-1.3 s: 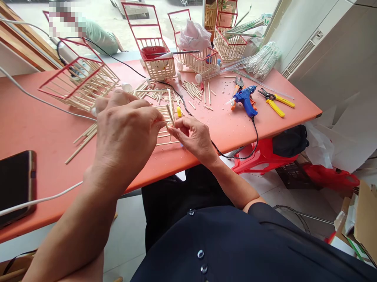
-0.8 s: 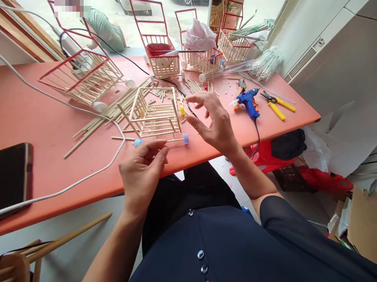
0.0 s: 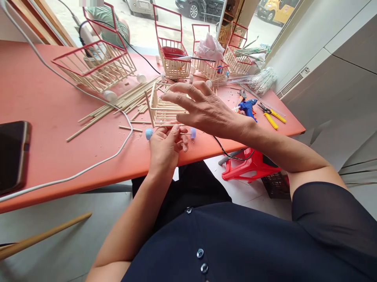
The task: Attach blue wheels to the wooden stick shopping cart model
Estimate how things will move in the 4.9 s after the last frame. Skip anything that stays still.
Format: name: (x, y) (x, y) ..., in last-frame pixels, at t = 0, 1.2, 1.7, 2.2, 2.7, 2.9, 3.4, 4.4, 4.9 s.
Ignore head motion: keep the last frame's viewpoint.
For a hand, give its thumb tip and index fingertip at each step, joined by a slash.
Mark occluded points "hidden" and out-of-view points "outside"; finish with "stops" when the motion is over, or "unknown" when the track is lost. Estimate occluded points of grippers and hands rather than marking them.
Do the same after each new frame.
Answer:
unpainted wooden stick cart with blue and yellow wheels: (166, 112) (165, 111) (170, 109) (173, 108) (173, 109) (173, 109) (179, 109) (185, 116) (185, 115)
left hand: (186, 119)/(179, 127) (187, 115)/(181, 128) (183, 117)/(180, 126) (188, 119)/(183, 127) (152, 124)/(147, 119) (150, 122)/(140, 93) (175, 118)/(174, 119) (202, 102)/(186, 111) (198, 108)/(186, 112)
right hand: (178, 113)/(182, 116) (180, 115)/(183, 123) (181, 98)/(180, 99) (188, 111)/(184, 103) (194, 115)/(193, 114) (190, 118)/(190, 118) (195, 106)/(195, 112) (207, 101)/(201, 109) (213, 114)/(200, 121)

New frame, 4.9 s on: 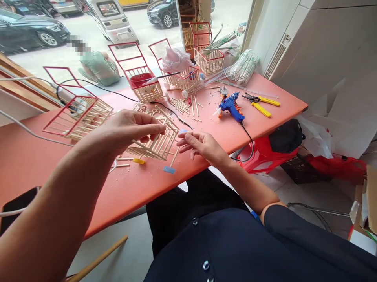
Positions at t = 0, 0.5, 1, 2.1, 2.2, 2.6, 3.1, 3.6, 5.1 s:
unpainted wooden stick cart with blue and yellow wheels: (158, 139) (144, 143) (149, 136) (135, 136) (136, 136) (138, 134) (145, 131) (151, 131) (155, 132)
right hand: (181, 131)/(178, 137) (160, 128)/(156, 138) (156, 121)/(163, 131) (143, 131)/(151, 137) (144, 131)/(152, 137) (145, 130)/(153, 137) (152, 124)/(156, 133) (160, 132)/(161, 128) (174, 135)/(174, 139)

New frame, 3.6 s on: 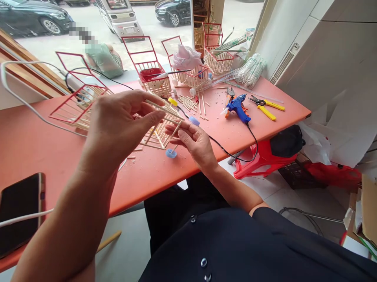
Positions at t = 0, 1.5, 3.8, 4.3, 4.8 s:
left hand: (164, 114)/(164, 104) (109, 146)/(84, 127) (127, 123)/(129, 118) (135, 126)/(139, 127) (132, 126)/(137, 128)
right hand: (172, 126)/(171, 123) (183, 131)/(182, 135) outside/(194, 52) (162, 102)/(163, 108) (159, 105)/(158, 109)

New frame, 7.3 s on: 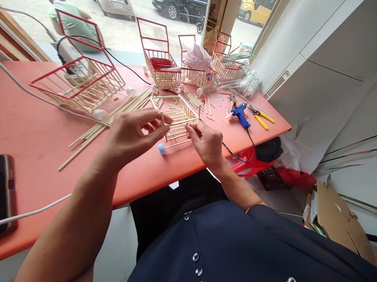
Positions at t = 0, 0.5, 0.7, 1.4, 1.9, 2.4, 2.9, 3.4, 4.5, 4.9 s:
short wooden stick: (181, 126) (181, 126) (181, 126) (181, 126) (199, 124) (198, 124) (197, 124) (197, 124) (203, 123) (204, 122)
left hand: (170, 127)/(172, 126) (170, 127)/(172, 124) (170, 126)/(171, 126) (170, 126)/(172, 126) (169, 126)/(171, 127) (169, 116)/(168, 109) (191, 122)/(192, 114) (189, 120)/(185, 127) (129, 89)/(126, 83) (145, 117)/(139, 126)
right hand: (184, 124)/(186, 132) (183, 124)/(186, 134) (183, 124)/(187, 134) (183, 124)/(186, 133) (197, 124)/(197, 129) (206, 123)/(204, 124) (203, 122)/(202, 123) (200, 123)/(199, 126) (203, 123)/(203, 127) (203, 123)/(204, 128)

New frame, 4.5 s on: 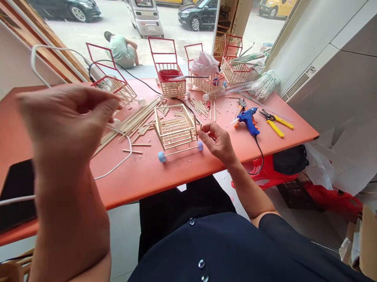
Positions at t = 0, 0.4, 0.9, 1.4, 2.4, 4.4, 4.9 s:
short wooden stick: hidden hidden hidden (161, 153) (178, 143) hidden hidden
left hand: (121, 102)/(122, 96) (148, 125)/(143, 133) (142, 129)/(140, 136) (159, 154)/(156, 151) (179, 142)/(177, 141) (175, 105)/(175, 105) (170, 110)/(172, 110)

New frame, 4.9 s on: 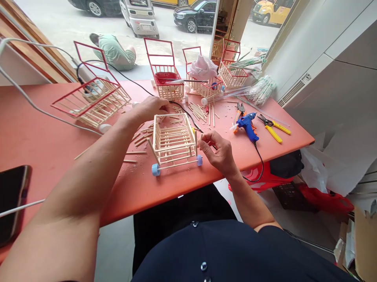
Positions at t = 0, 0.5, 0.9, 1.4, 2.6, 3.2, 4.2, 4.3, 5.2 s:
blue hot glue gun: (247, 125) (247, 125) (247, 125) (247, 125) (247, 125) (247, 125) (247, 121) (250, 121) (226, 162)
short wooden stick: (200, 139) (202, 147) (205, 149) (207, 150) (208, 149) (212, 133) (211, 138) stops
short wooden stick: hidden (98, 125) (179, 154) (181, 152) (181, 150) (179, 151) (181, 159) (181, 158) (184, 161)
left hand: (167, 114)/(168, 114) (117, 133)/(111, 125) (178, 154)/(177, 151) (180, 150)/(179, 149) (181, 150)/(180, 148) (178, 152)/(177, 151) (180, 161)/(179, 160) (180, 162)/(180, 159) (183, 164)/(186, 163)
right hand: (197, 141)/(200, 145) (197, 141)/(200, 144) (195, 144)/(198, 145) (195, 144)/(197, 146) (195, 146)/(198, 146) (210, 132)/(210, 133) (247, 130)/(253, 122) (250, 128)/(255, 121) (224, 175)/(225, 178)

